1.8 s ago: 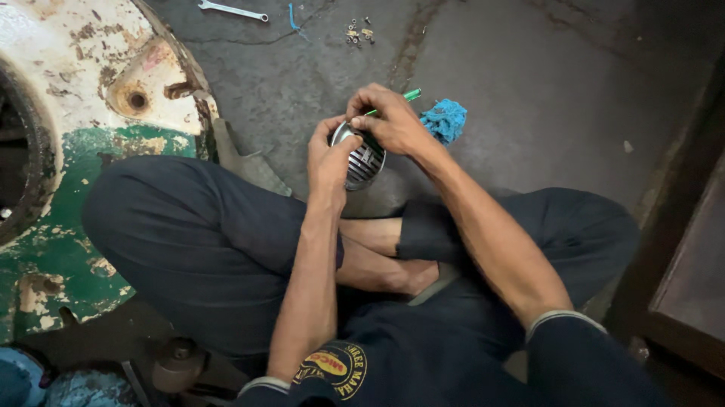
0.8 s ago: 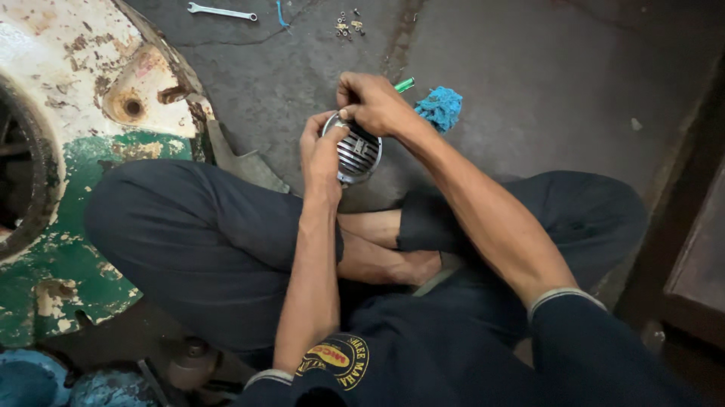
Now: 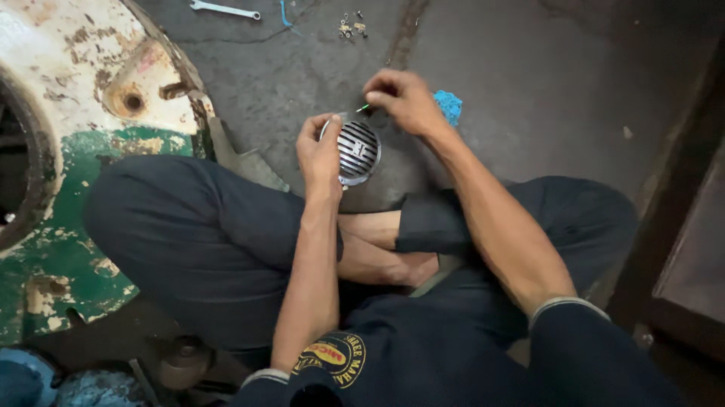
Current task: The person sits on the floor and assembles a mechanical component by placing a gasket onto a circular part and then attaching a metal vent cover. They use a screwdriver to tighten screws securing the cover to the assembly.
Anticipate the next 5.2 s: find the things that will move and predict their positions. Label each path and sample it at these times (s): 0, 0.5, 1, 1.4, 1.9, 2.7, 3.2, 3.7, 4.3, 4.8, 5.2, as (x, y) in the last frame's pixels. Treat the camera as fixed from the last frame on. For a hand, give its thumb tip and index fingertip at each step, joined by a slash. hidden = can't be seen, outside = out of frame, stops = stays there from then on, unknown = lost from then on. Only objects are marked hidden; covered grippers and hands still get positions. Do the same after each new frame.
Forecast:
round metal horn with chrome vent cover: (351, 150) (355, 152) (359, 147) (359, 147) (371, 141) (390, 139) (389, 137) (392, 131) stops
left hand: (335, 118)/(337, 117) (340, 121)/(334, 121) (343, 116)/(336, 117) (345, 119)/(337, 120) (395, 150)/(376, 118) (410, 149)/(393, 107) (411, 149)/(392, 106) (410, 141)/(392, 102) (414, 156)/(401, 110) (410, 152)/(397, 108) (418, 147)/(397, 106)
right hand: (371, 99)/(369, 95) (384, 60)/(387, 52) (368, 33)/(369, 26) (370, 38)/(375, 28) (387, 40)/(391, 33) (412, 133)/(412, 126) (415, 135)/(413, 131) (412, 133)/(412, 132) (416, 140)/(420, 138) (409, 135)/(419, 137) (419, 121)/(426, 101)

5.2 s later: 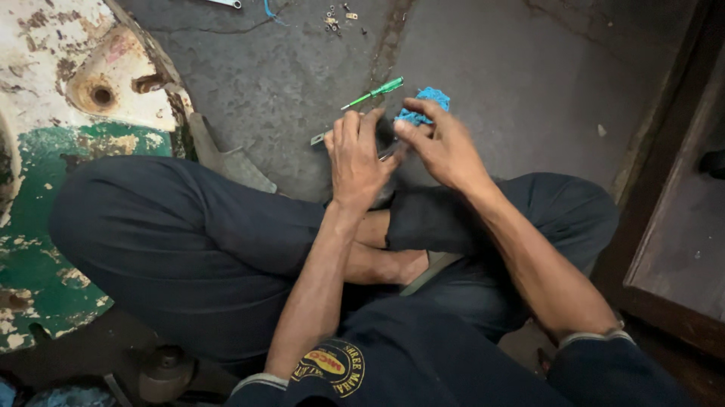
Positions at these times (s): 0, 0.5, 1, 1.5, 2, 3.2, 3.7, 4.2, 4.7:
round metal horn with chrome vent cover: (377, 138) (375, 134) (349, 121) (344, 115) stops
green screwdriver: (375, 93) (375, 93) (387, 87) (405, 122) (404, 120) (401, 125) (398, 121) (391, 121) (393, 124)
left hand: (402, 150)/(379, 109) (394, 147)/(377, 105) (352, 103)/(341, 91) (356, 115)/(341, 98) (357, 120)/(342, 102) stops
right hand: (402, 124)/(408, 102) (414, 100)/(414, 83) (390, 92)/(390, 77) (392, 133)/(398, 123) (398, 125)/(403, 117) (398, 121)/(403, 127) (383, 122)/(394, 126) (377, 126)/(396, 125) (373, 126)/(395, 127)

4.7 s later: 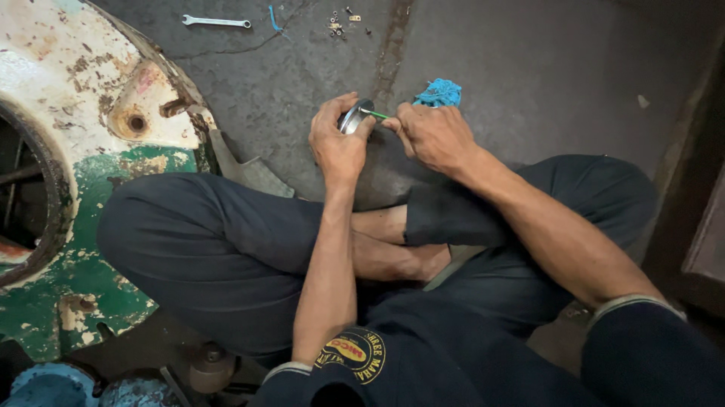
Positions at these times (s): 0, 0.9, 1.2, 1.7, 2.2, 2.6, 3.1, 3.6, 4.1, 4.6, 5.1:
right hand: (385, 123)/(408, 122) (386, 129)/(409, 122) (388, 127)/(406, 113) (394, 127)/(402, 118) (393, 132)/(401, 121) (392, 133)/(401, 118) (388, 129)/(409, 128) (389, 120)/(395, 138) (389, 121)/(392, 136) (388, 128)/(399, 133) (393, 137)/(403, 125)

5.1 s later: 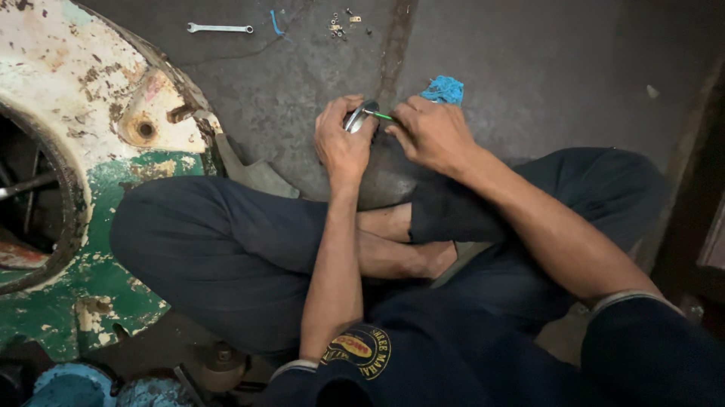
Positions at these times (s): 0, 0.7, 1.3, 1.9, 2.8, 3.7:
round metal horn with chrome vent cover: (360, 118) (362, 134) (363, 125) (362, 127) (357, 119) (378, 136)
green screwdriver: (394, 119) (421, 84) (374, 15) (376, 34) (394, 28) (314, 74)
left hand: (372, 117)/(361, 101) (364, 84)/(362, 96) (333, 108)/(333, 103) (331, 116)/(335, 104) (329, 112)/(328, 100) (356, 129)/(366, 116)
right hand: (393, 133)/(402, 121) (416, 93)/(420, 85) (374, 22)/(376, 10) (382, 42)/(385, 32) (386, 40)/(387, 30) (314, 91)/(311, 76)

